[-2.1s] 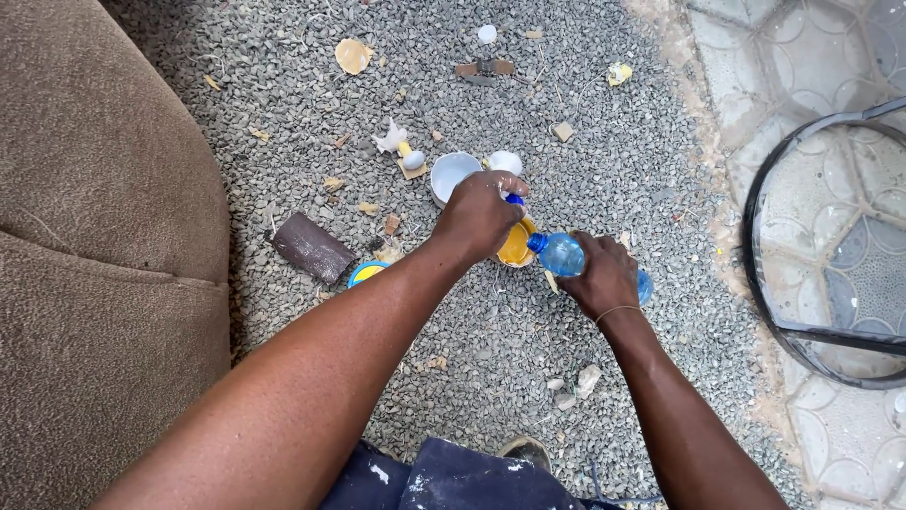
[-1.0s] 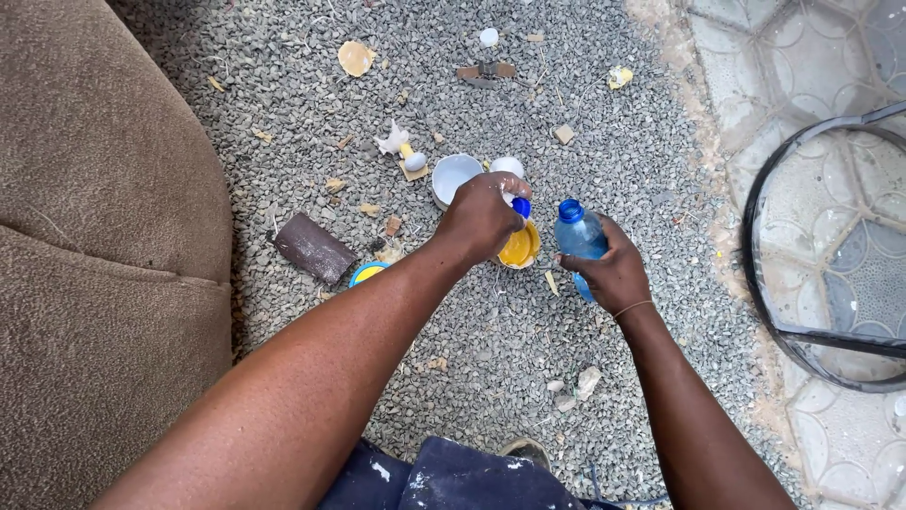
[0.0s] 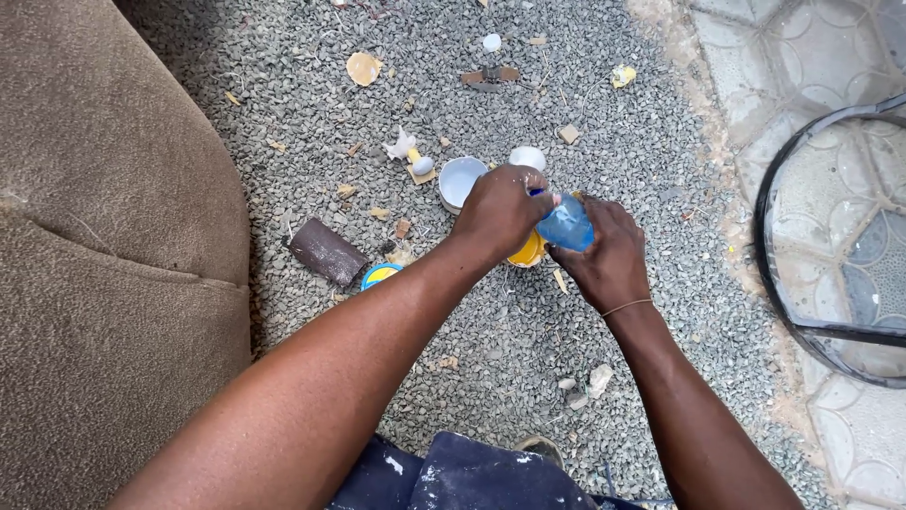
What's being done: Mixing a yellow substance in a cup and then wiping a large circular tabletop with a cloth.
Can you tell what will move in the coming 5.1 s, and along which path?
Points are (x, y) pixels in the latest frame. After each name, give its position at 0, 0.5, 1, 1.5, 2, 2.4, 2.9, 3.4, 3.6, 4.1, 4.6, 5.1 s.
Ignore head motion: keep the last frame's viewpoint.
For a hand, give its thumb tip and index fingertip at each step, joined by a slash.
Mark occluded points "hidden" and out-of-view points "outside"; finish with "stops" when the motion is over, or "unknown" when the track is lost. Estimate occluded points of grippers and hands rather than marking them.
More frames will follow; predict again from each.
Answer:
blue plastic bottle: (569, 225) (566, 226) (565, 225) (563, 217) (558, 215) (557, 207) (527, 204) (392, 199) (391, 206) (382, 195) stops
blue bottle cap: (537, 193) (537, 200) (536, 212) (525, 208) (527, 204) (528, 182) (495, 172) (392, 161) (390, 162) (385, 166) stops
thin stirring stick: hidden hidden hidden hidden hidden hidden hidden (593, 196) (590, 223) (539, 277) (535, 279) hidden
white cloth wad: (527, 159) (527, 160) (500, 152) (508, 157) (509, 156) (512, 129) (503, 116) (371, 111) (368, 128) (368, 93) (463, 138) (503, 193)
left hand: (547, 199)/(539, 187) (540, 207)/(533, 186) (536, 191)/(529, 182) (531, 194)/(526, 195) (528, 191)/(522, 190) (525, 197)/(532, 163) (501, 198)/(505, 169) (392, 180)/(391, 164) (378, 186)/(385, 171) (407, 154)/(391, 130) (472, 196)/(471, 179) (515, 256)/(508, 252)
right hand: (555, 245)/(575, 200) (547, 250)/(571, 197) (548, 249)/(571, 195) (544, 240)/(567, 186) (542, 237)/(561, 185) (539, 234)/(563, 179) (497, 236)/(518, 168) (580, 203)/(583, 201) (576, 236)/(578, 233) (544, 285)/(534, 278) (541, 286)/(536, 283) (544, 273)/(543, 270)

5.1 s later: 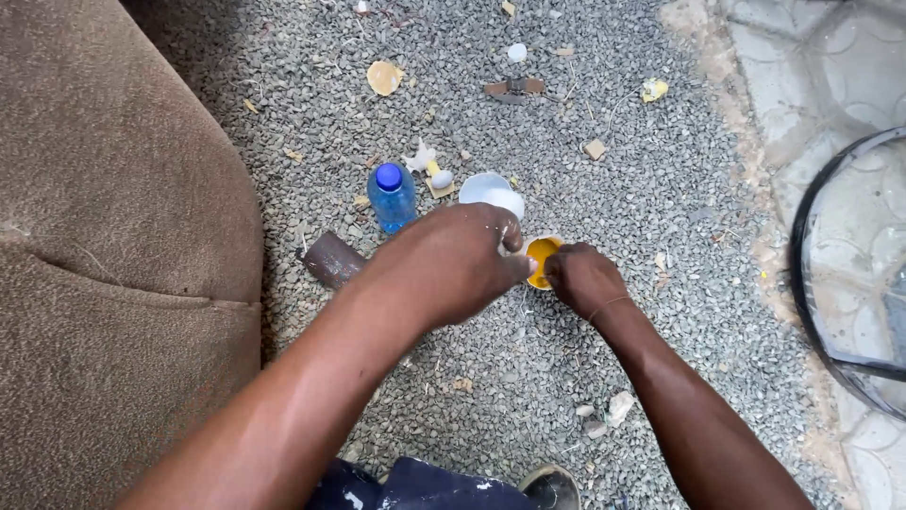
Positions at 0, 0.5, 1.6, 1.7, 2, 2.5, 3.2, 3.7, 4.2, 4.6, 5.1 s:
cup of yellow mixture: (544, 264) (544, 264) (531, 266) (532, 267) (536, 270) (526, 273) (530, 270) (530, 275) (542, 259) (542, 254) (539, 271)
thin stirring stick: hidden hidden hidden hidden hidden hidden hidden (537, 258) (562, 252) (557, 249) (571, 267)
white cloth wad: (504, 204) (497, 225) (504, 241) (501, 242) (503, 238) (505, 235) (503, 236) (496, 248) (493, 236) (490, 226) (502, 228)
left hand: (514, 268)/(508, 263) (494, 260)/(499, 259) (512, 276)/(509, 282) (510, 276)/(504, 282) (511, 275)/(503, 280) (516, 272)/(507, 272) (513, 269)/(497, 269) (514, 278)/(495, 276) (516, 212)/(510, 244) (537, 216)/(524, 232) (546, 218)/(533, 238)
right hand: (552, 281)/(552, 278) (537, 263)/(539, 262) (537, 256)/(540, 258) (544, 268)/(550, 265) (549, 271)/(560, 272) (529, 257)/(531, 256) (549, 258)/(552, 261) (548, 259)/(547, 257) (579, 258)/(572, 250) (579, 258)/(573, 251) (549, 267)/(548, 267)

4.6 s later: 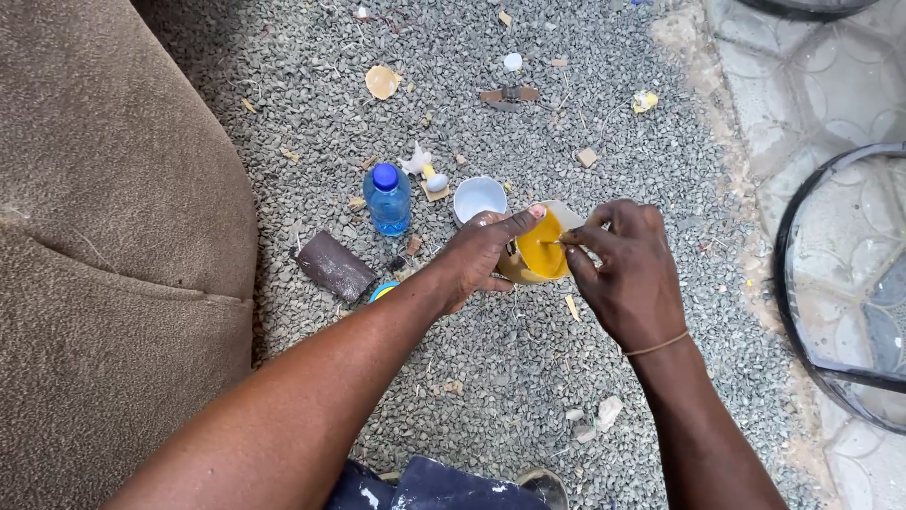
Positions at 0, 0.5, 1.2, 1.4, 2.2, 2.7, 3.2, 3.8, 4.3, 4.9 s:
cup of yellow mixture: (539, 245) (536, 261) (546, 257) (548, 255) (559, 249) (560, 247) (554, 246) (555, 248) (560, 240) (556, 248)
thin stirring stick: (553, 242) (567, 260) (567, 261) (567, 261) (586, 265) (588, 228) (575, 228) (578, 234) (574, 258) (576, 260)
white cloth wad: (488, 218) (500, 220) (506, 216) (504, 215) (505, 211) stops
left hand: (535, 208)/(521, 227) (544, 210)/(530, 232) (555, 211)/(543, 229) (558, 213)/(543, 227) (554, 210)/(540, 220) (554, 208)/(541, 219) (553, 206)/(541, 217) (551, 209)/(539, 221) (564, 205)/(550, 216) (555, 210)/(555, 224)
right hand: (574, 251)/(569, 245) (545, 259)/(544, 259) (566, 244)/(561, 244) (552, 261)/(548, 261) (578, 262)/(577, 269) (588, 239)/(592, 238) (573, 222)/(571, 226) (571, 235)/(572, 237) (563, 261)/(567, 262) (575, 252)/(575, 254)

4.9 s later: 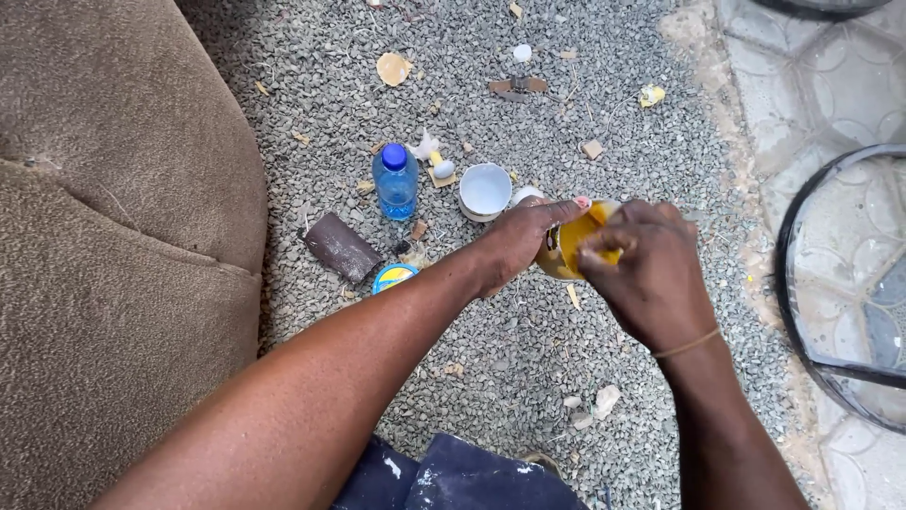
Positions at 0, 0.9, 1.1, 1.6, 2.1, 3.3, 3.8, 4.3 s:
thin stirring stick: (596, 254) (601, 252) (612, 220) (602, 221) (596, 256) (590, 245) (619, 250) (609, 220)
right hand: (596, 246)/(595, 248) (592, 255)/(593, 255) (612, 226)/(615, 225) (598, 215)/(592, 220) (581, 262)/(585, 263) (570, 256)/(580, 258) (603, 242)/(607, 247) (604, 223)/(604, 217)

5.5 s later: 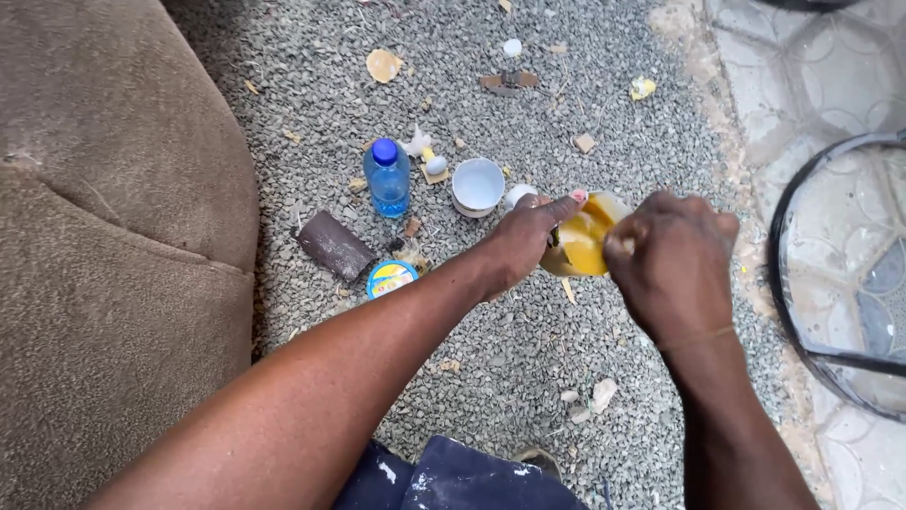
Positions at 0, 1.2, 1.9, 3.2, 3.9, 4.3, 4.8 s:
thin stirring stick: (617, 245) (588, 253) (610, 213) (583, 225) (585, 221) (605, 211) (592, 225)
white cloth wad: (520, 195) (518, 192) (512, 179) (528, 184) (527, 192) (523, 189) (519, 191)
left hand: (570, 197)/(556, 213) (568, 197)/(551, 209) (565, 184)/(545, 190) (573, 179)/(562, 195) (575, 189)/(583, 225) (571, 182)/(566, 212) (568, 185)/(554, 205)
right hand: (606, 243)/(611, 245) (576, 260)/(579, 264) (631, 227)/(632, 208) (587, 233)/(590, 221) (583, 222)/(590, 219) (612, 212)/(618, 213) (588, 226)/(590, 223)

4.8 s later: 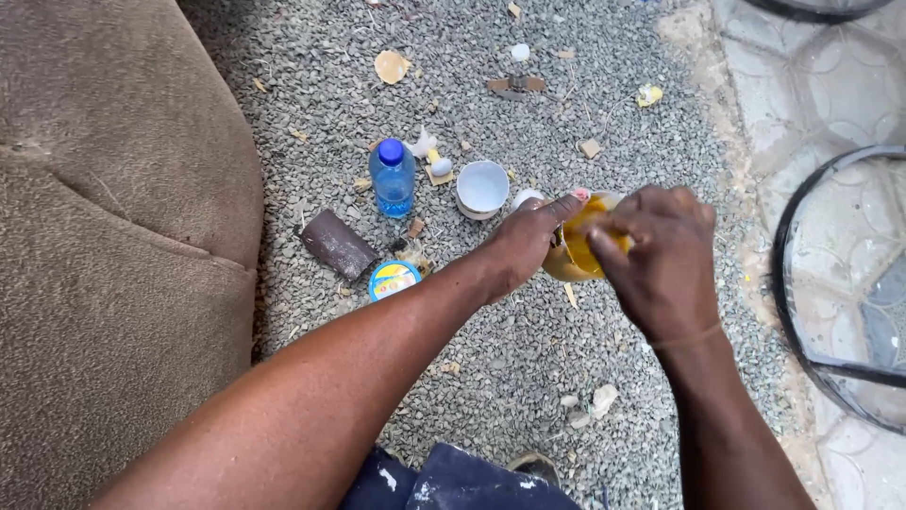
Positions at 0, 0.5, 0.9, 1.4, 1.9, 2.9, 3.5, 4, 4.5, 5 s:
thin stirring stick: (599, 234) (584, 235) (579, 253) (619, 255) (606, 218) (601, 260) (597, 261) (608, 219) (593, 226) (583, 254)
left hand: (576, 194)/(561, 213) (604, 197)/(586, 220) (572, 200)/(560, 218) (576, 196)/(563, 217) (582, 194)/(559, 208) (578, 194)/(563, 212) (575, 193)/(566, 213) (578, 191)/(557, 202) (573, 187)/(570, 207) (573, 188)/(568, 207)
right hand: (595, 235)/(598, 232) (583, 236)/(582, 230) (584, 252)/(582, 247) (611, 244)/(612, 252) (607, 222)/(611, 215) (592, 258)/(597, 257) (585, 263)/(590, 265) (598, 216)/(611, 216) (584, 212)/(591, 224) (580, 255)/(587, 246)

